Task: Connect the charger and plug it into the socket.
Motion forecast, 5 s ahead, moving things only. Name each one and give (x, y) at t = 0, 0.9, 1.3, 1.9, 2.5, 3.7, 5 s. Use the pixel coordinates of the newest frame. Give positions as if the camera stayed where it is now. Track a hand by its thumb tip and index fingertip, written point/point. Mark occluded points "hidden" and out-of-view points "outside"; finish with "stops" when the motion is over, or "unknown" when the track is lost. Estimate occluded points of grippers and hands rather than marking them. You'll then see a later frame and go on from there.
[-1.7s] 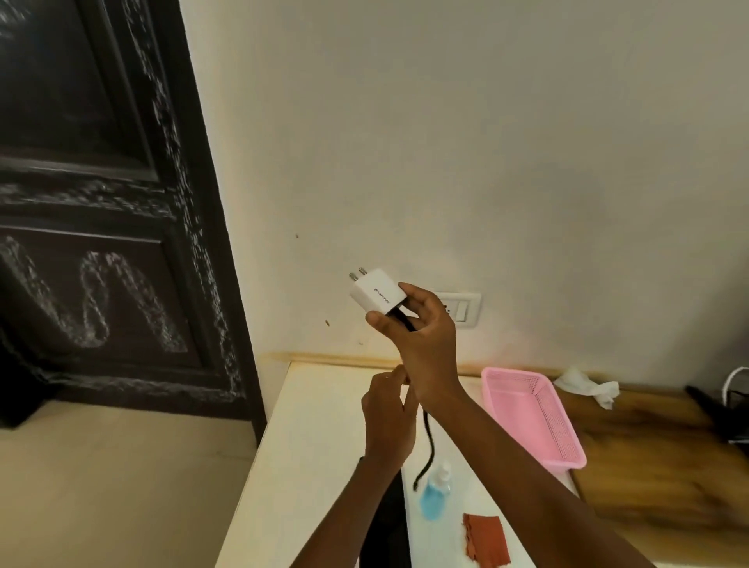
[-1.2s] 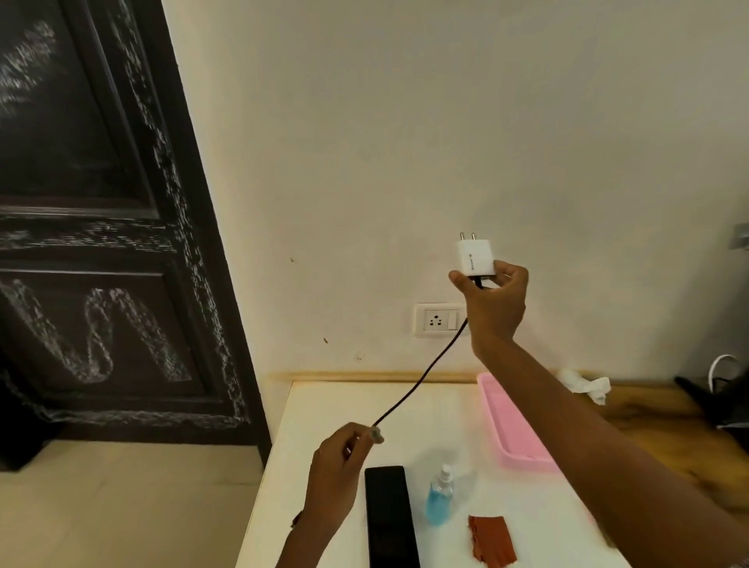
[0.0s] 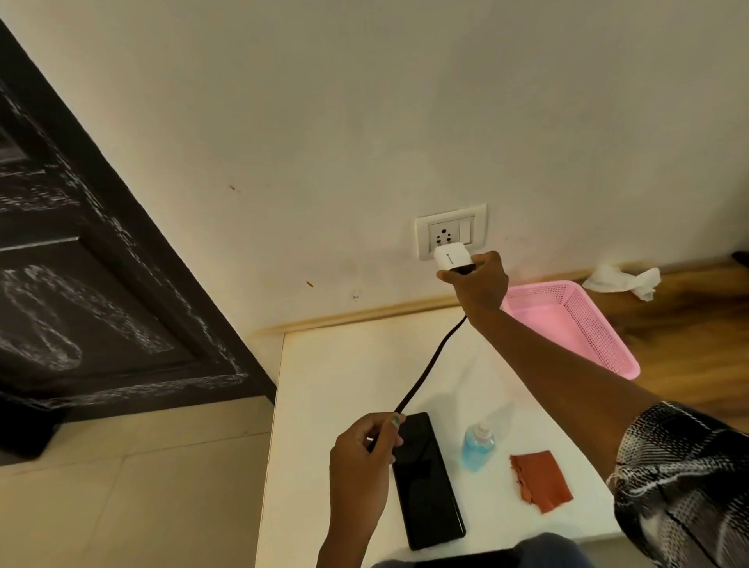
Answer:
black charging cable: (431, 364) (429, 354) (431, 352) (454, 411) (473, 373) (496, 391) (442, 390)
black smartphone: (427, 483) (427, 483) (427, 483) (427, 483) (425, 481) (384, 455) (393, 447)
left hand: (390, 420)/(405, 419) (396, 426)/(407, 423) (402, 436)/(413, 429) (415, 465)/(440, 456) (402, 492)/(393, 489) (347, 450)/(393, 430) (346, 446)/(404, 426)
right hand: (435, 272)/(472, 262) (428, 261)/(463, 247) (430, 264)/(468, 243) (431, 524)/(420, 509) (450, 498)/(455, 509) (450, 481)/(441, 466) (428, 492)/(428, 482)

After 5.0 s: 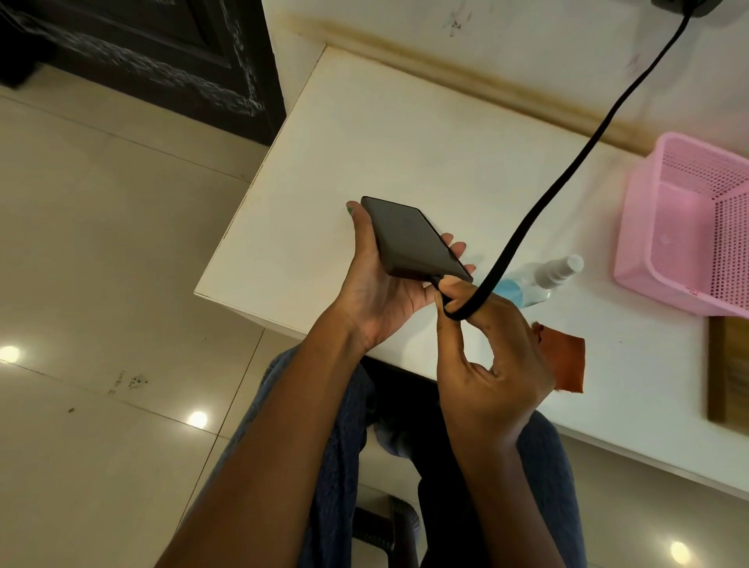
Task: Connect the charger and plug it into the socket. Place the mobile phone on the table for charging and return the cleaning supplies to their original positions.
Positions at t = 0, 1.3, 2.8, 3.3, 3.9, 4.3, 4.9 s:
white charger adapter: (686, 6) (686, 6) (686, 6) outside stops
black charging cable: (568, 173) (586, 190) (547, 205) (539, 213) (539, 229) (535, 224) (538, 216)
black smartphone: (413, 240) (393, 219) (383, 210) stops
left hand: (358, 201)/(438, 224) (345, 202)/(419, 201) (340, 197)/(400, 176) (337, 196)/(397, 176) (334, 194)/(394, 173) (340, 194)/(400, 175) (339, 194)/(401, 175)
right hand: (446, 300)/(454, 289) (432, 294)/(437, 304) outside outside/(713, 3) outside/(688, 25) outside/(691, 21) (705, 96)/outside

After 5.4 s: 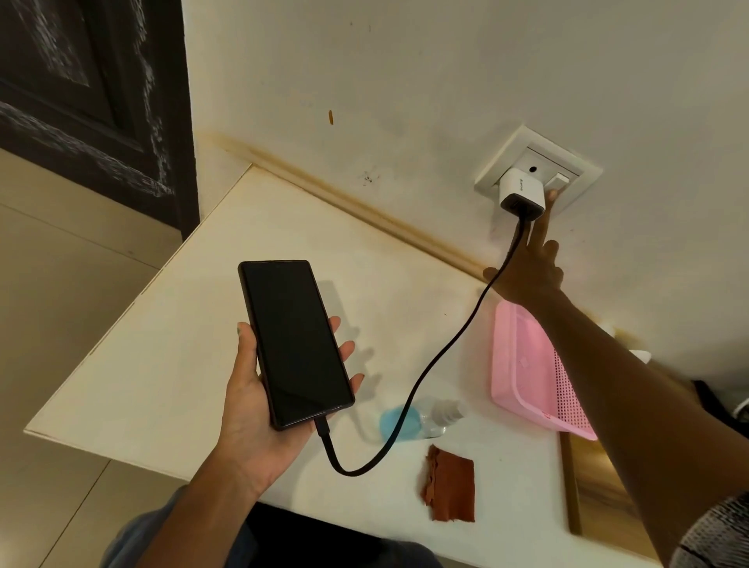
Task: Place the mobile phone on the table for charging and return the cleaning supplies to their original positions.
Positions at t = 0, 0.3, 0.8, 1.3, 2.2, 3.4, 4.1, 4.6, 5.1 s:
black charging cable: (433, 362) (433, 363) (432, 364) (429, 364) (421, 360) (431, 282) (592, 320) (564, 314) (565, 307)
black smartphone: (296, 342) (297, 342) (296, 342) (295, 339) (294, 334) (272, 312) (369, 309) (362, 317) (371, 315)
left hand: (249, 323)/(314, 308) (250, 323)/(314, 308) (249, 323)/(313, 309) (248, 322)/(311, 306) (246, 322)/(312, 308) (233, 308)/(289, 283) (320, 294)/(368, 299) (363, 316)/(354, 314) (382, 325)/(336, 311)
right hand: (494, 276)/(524, 210) (499, 278)/(526, 205) (501, 280)/(528, 206) (501, 280)/(544, 234) (434, 311)/(475, 278) (386, 382)/(377, 383) (479, 331)/(476, 322) (464, 350)/(462, 342) (474, 357)/(475, 343)

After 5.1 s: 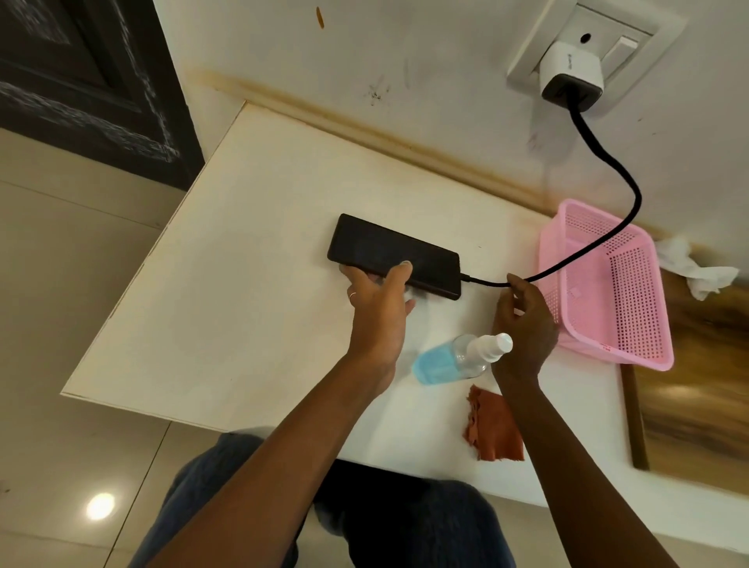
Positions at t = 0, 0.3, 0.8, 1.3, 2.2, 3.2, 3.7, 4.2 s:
small spray bottle of blue liquid: (458, 358) (458, 358) (458, 358) (458, 358) (461, 357) (560, 342) (648, 257) (625, 247)
rust-orange cleaning cloth: (493, 425) (493, 425) (493, 425) (509, 427) (583, 316) stops
left hand: (405, 262)/(355, 254) (411, 291)/(358, 262) (475, 387)/(442, 324) (472, 368)/(426, 331) (475, 367)/(434, 331) (484, 374)/(430, 324) (466, 369)/(427, 330) (463, 368)/(428, 331)
right hand: (515, 290)/(517, 274) (494, 315)/(516, 287) (495, 403)/(520, 388) (532, 413)/(539, 412) (612, 307)/(609, 302) (514, 353)/(547, 324) (616, 256)/(650, 249) (596, 250)/(632, 239)

